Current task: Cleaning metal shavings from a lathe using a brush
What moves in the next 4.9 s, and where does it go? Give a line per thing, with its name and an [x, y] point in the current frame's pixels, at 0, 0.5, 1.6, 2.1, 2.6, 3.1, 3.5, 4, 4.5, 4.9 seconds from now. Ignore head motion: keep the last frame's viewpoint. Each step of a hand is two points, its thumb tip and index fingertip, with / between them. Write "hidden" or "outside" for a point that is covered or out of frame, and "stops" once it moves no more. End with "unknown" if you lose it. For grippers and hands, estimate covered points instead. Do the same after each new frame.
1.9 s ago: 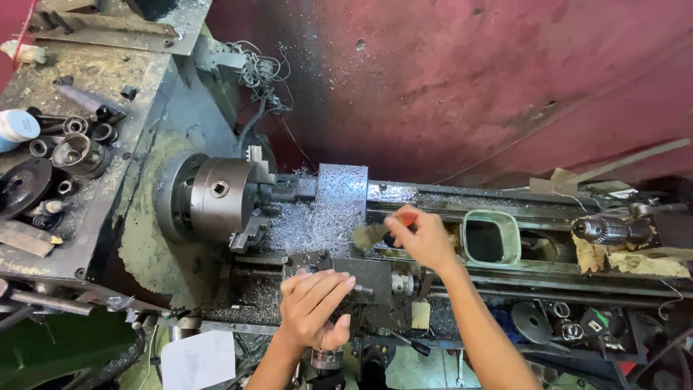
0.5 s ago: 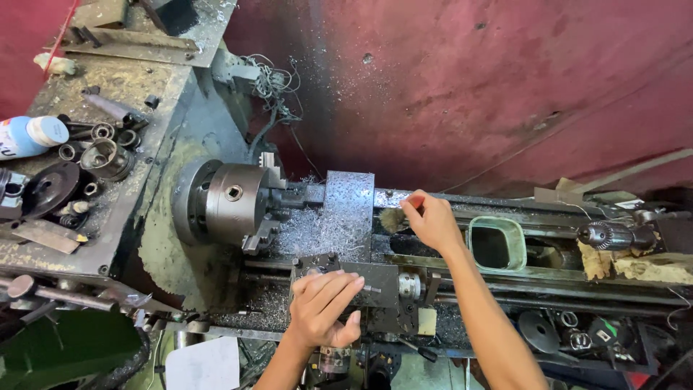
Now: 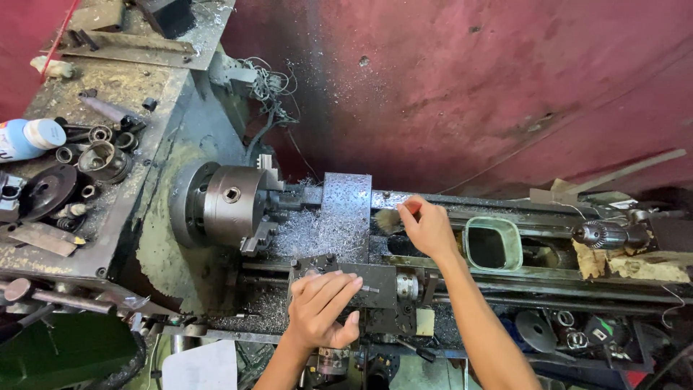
red-handled paint brush: [396, 216] [396, 217] [385, 213] [378, 209] [380, 205] [390, 195] [379, 200] [383, 191] [387, 188] [373, 197]
left hand: [356, 314]/[360, 283] [355, 317]/[359, 283] [357, 315]/[359, 284] [356, 316]/[358, 284] [355, 316]/[358, 285] [354, 318]/[359, 286] [348, 282]/[340, 290] [353, 268]/[326, 285] stops
right hand: [398, 206]/[402, 216] [400, 207]/[400, 218] [390, 204]/[391, 212] [383, 198]/[384, 209] [387, 195]/[388, 204] [398, 187]/[398, 194] [386, 191]/[386, 200] [394, 183]/[391, 187] [396, 180]/[394, 185] [382, 188]/[381, 194]

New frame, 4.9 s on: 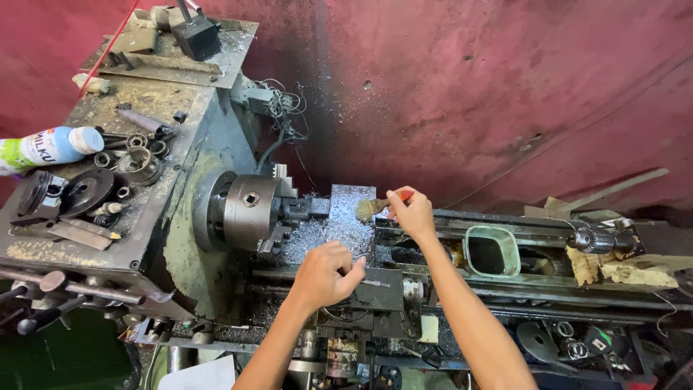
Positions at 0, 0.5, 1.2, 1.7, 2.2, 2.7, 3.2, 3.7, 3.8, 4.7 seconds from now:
red-handled paint brush: [381, 204] [383, 197] [380, 202] [385, 207] [393, 210] [413, 217] [408, 227] [396, 225] [404, 224] [388, 217]
right hand: [390, 195]/[388, 200] [391, 188]/[389, 192] [387, 193]/[386, 197] [390, 201]/[389, 205] [400, 204]/[398, 209] [416, 208]/[419, 215] [408, 221]/[411, 229] [404, 219]/[403, 223] [410, 217]/[408, 221] [394, 212]/[392, 218]

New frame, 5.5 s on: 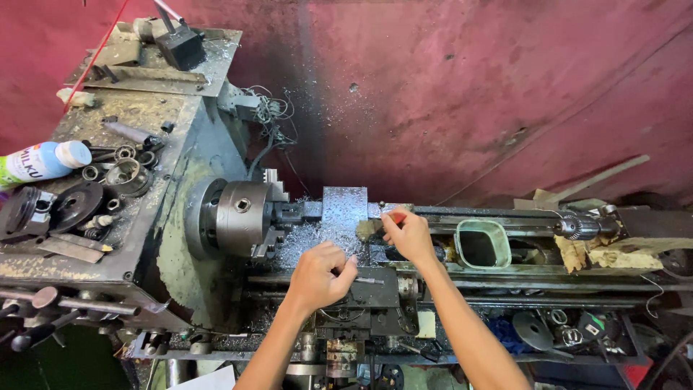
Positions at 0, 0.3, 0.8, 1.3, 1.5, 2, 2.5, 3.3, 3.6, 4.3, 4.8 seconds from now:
red-handled paint brush: [380, 224] [387, 223] [396, 220] [385, 211] [388, 200] [380, 186] [381, 177] [394, 210] [382, 189] [377, 183] [387, 208]
right hand: [383, 219]/[383, 224] [389, 216]/[394, 225] [397, 211]/[400, 220] [392, 199]/[390, 208] [394, 192]/[392, 199] [385, 178]/[382, 183] [387, 169]/[384, 177] [396, 197]/[399, 206] [383, 182]/[384, 187] [377, 176]/[380, 178] [388, 198]/[392, 207]

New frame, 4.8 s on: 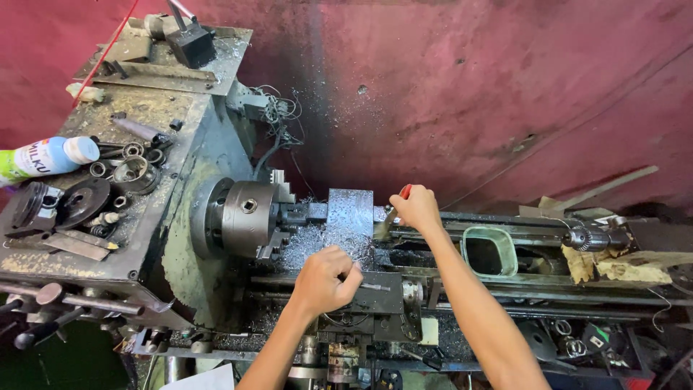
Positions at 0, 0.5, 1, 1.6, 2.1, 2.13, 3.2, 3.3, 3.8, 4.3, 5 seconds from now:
red-handled paint brush: [393, 212] [375, 205] [391, 199] [375, 208] [386, 183] [384, 183] [373, 187] [369, 194] [379, 184] [370, 211] [364, 188]
right hand: [395, 203]/[398, 212] [379, 195]/[379, 200] [395, 190]/[394, 196] [381, 197]/[380, 202] [390, 176]/[388, 180] [388, 177]/[387, 181] [375, 184]/[376, 183] [374, 188]/[373, 190] [384, 176]/[382, 182] [375, 203]/[374, 206] [365, 184]/[365, 186]

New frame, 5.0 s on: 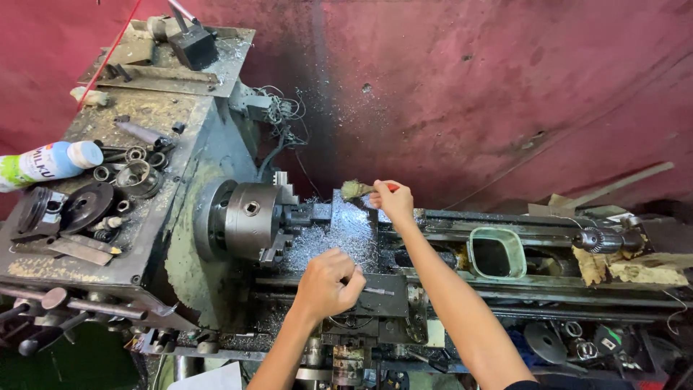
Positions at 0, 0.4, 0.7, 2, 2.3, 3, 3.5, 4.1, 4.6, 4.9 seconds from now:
red-handled paint brush: [368, 188] [390, 215] [380, 186] [359, 205] [383, 202] [359, 201] [374, 177] [399, 206] [395, 213] [393, 205]
right hand: [369, 184]/[369, 186] [390, 199]/[390, 207] [381, 179]/[379, 184] [363, 201]/[360, 203] [388, 188]/[389, 197] [365, 191]/[364, 197] [381, 169]/[377, 176] [408, 190]/[413, 202] [405, 201]/[400, 210] [402, 197]/[397, 205]

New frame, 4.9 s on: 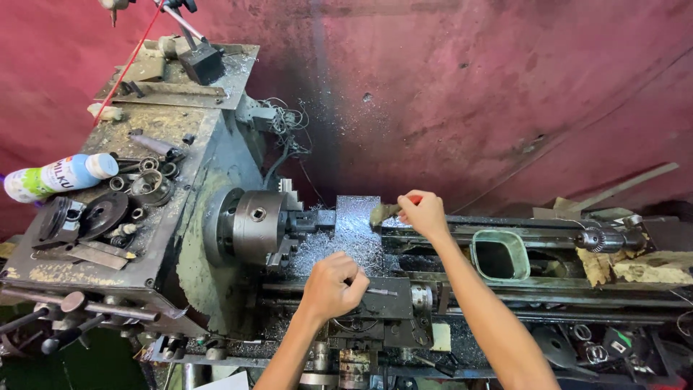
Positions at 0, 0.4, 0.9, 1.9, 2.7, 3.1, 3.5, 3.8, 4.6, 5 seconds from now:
red-handled paint brush: [394, 209] [402, 228] [400, 233] [381, 216] [362, 193] [379, 219] [380, 191] [381, 208] [370, 190] [390, 186]
right hand: [403, 201]/[398, 209] [407, 216]/[406, 228] [405, 227]/[403, 232] [388, 212]/[384, 214] [368, 186]/[365, 194] [388, 209]/[386, 219] [388, 183]/[384, 190] [390, 201]/[386, 210] [376, 183]/[374, 189] [396, 179]/[392, 190]

